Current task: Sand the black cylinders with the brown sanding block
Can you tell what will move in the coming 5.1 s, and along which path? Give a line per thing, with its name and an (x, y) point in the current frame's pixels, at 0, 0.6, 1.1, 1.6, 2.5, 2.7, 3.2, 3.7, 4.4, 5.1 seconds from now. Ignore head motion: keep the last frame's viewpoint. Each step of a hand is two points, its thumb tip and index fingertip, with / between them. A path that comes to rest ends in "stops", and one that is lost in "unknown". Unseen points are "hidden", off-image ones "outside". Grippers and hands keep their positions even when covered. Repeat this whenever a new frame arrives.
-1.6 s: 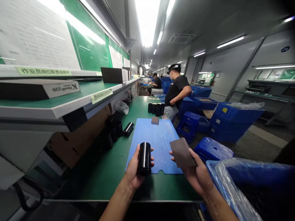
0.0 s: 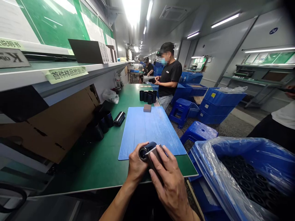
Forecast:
glossy black cylinder: (147, 151) (147, 153) (147, 149) (146, 150) (146, 147) (144, 139) (153, 149) (149, 149) (153, 150) (155, 149)
brown sanding block: (156, 158) (159, 154) (165, 134) (152, 149) (153, 144) (148, 136) (173, 137) (154, 147) (160, 151) (172, 141)
left hand: (151, 153)/(149, 144) (147, 151)/(150, 145) (152, 152)/(148, 142) (149, 148)/(150, 144) (150, 147)/(153, 144) (150, 147)/(153, 143) (158, 150)/(153, 143) (154, 149)/(155, 148) (153, 148)/(156, 144) (160, 151)/(155, 144)
right hand: (154, 166)/(151, 150) (152, 162)/(143, 147) (161, 136)/(160, 125) (154, 159)/(147, 145) (154, 154)/(148, 141) (154, 156)/(148, 142) (174, 135)/(173, 125) (157, 153)/(152, 140) (157, 154)/(152, 141) (174, 143)/(172, 132)

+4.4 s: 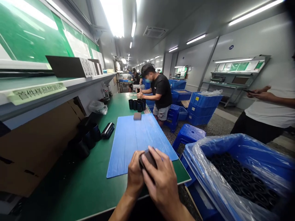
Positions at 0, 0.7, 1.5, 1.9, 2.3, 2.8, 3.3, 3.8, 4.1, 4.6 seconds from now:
glossy black cylinder: (142, 160) (144, 159) (140, 158) (147, 161) (143, 157) (140, 160) (134, 159) (139, 158) (133, 159) (139, 158)
brown sanding block: (149, 160) (161, 147) (148, 154) (153, 173) (151, 140) (152, 161) (135, 158) (135, 165) (134, 152) (143, 166)
left hand: (143, 157)/(145, 153) (150, 160)/(144, 153) (144, 158)/(146, 155) (144, 158)/(146, 154) (148, 160)/(143, 152) (143, 166)/(139, 155) (136, 162)/(139, 157) (134, 161)/(138, 155) (139, 164)/(139, 156) (140, 164)/(138, 154)
right hand: (146, 164)/(139, 150) (161, 149)/(159, 138) (152, 169)/(145, 155) (151, 172)/(143, 158) (154, 146)/(152, 136) (152, 165)/(151, 150) (137, 169)/(130, 157) (134, 169)/(126, 157) (137, 156)/(131, 148) (143, 165)/(140, 153)

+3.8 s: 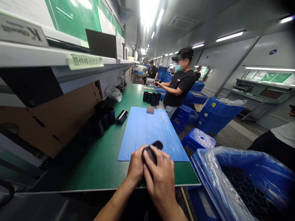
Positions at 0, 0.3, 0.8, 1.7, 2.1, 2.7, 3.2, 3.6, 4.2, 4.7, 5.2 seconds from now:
brown sanding block: (150, 157) (150, 144) (157, 159) (161, 143) (155, 153) (180, 148) (165, 146) (156, 157) (154, 157) (171, 142) (171, 145)
left hand: (147, 153)/(151, 148) (151, 156)/(152, 149) (152, 157)/(151, 147) (153, 159)/(152, 147) stops
right hand: (148, 160)/(143, 147) (152, 149)/(147, 139) (158, 159)/(156, 146) (156, 150)/(154, 141) (156, 155)/(152, 143) (178, 149)/(178, 138) (160, 159)/(157, 146) (159, 160)/(155, 146) (160, 161)/(156, 147) (170, 147)/(168, 138) (168, 148)/(168, 137)

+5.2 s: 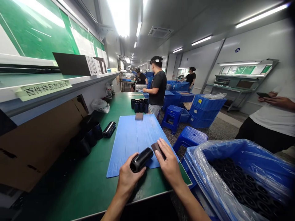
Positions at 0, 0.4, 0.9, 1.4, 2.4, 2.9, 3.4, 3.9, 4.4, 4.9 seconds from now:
glossy black cylinder: (142, 160) (137, 163) (143, 160) (140, 162) (139, 167) (143, 167) (142, 164) (137, 167) stops
brown sanding block: (158, 150) (141, 158) (169, 150) (164, 159) (149, 164) (150, 171) (162, 146) (149, 165) (144, 155) (145, 153)
left hand: (144, 167)/(139, 154) (143, 167)/(140, 155) (145, 167)/(140, 156) (144, 167)/(138, 156) (142, 172)/(141, 157) (140, 172)/(142, 158) (145, 169)/(140, 159) (142, 174)/(137, 163) (142, 175)/(139, 161) (142, 173)/(139, 161)
right hand: (155, 155)/(155, 143) (145, 163)/(140, 151) (173, 143)/(167, 138) (170, 152)/(161, 148) (147, 168)/(145, 152) (144, 169)/(140, 153) (161, 143)/(159, 135) (148, 169)/(148, 153) (144, 169)/(139, 154) (144, 167)/(139, 153)

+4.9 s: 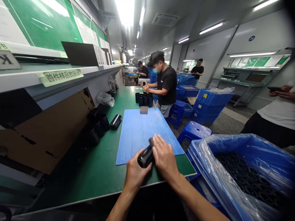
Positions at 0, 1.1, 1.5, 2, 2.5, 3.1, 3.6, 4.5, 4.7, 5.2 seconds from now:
glossy black cylinder: (147, 157) (148, 155) (147, 156) (145, 158) (145, 159) (145, 157) (143, 153) (144, 152) (143, 151) (143, 155)
brown sanding block: (153, 144) (179, 132) (155, 142) (149, 145) (150, 146) (150, 146) (169, 144) (165, 142) (144, 156) (146, 157)
left hand: (150, 162)/(147, 151) (152, 163)/(146, 150) (151, 163)/(147, 151) (151, 162)/(147, 151) (151, 162)/(147, 152) (151, 162)/(146, 151) (149, 158)/(141, 147) (147, 159)/(141, 147) (145, 158)/(141, 147) (147, 159)/(143, 148)
right hand: (153, 156)/(147, 143) (180, 133)/(179, 124) (153, 153)/(149, 141) (152, 152)/(147, 140) (152, 153)/(149, 141) (155, 153)/(151, 141) (168, 149)/(163, 141) (160, 150)/(161, 134) (145, 155)/(144, 141) (147, 153)/(145, 140)

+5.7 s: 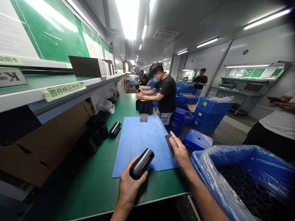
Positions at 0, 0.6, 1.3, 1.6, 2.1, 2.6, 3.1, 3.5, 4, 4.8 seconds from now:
glossy black cylinder: (142, 163) (143, 167) (142, 172) (145, 167) (146, 168) (145, 166) (142, 165) (142, 164) (143, 167) (149, 168)
brown sanding block: (171, 145) (172, 161) (149, 163) (155, 151) (169, 156) (166, 158) (162, 153) (165, 161) (159, 163) (160, 169)
left hand: (147, 172)/(140, 158) (147, 174)/(141, 160) (147, 175)/(142, 162) (147, 175)/(142, 161) (149, 173)/(143, 160) (147, 168)/(140, 161) (147, 169)/(138, 159) (147, 166)/(138, 157) (149, 167)/(143, 159) (154, 168)/(153, 160)
right hand: (171, 140)/(169, 134) (180, 148)/(162, 150) (149, 165)/(148, 152) (149, 164)/(148, 151) (175, 145)/(163, 147) (172, 147)/(159, 151) (166, 143)/(156, 146) (171, 150)/(164, 147) (159, 161)/(158, 150) (155, 174)/(152, 157)

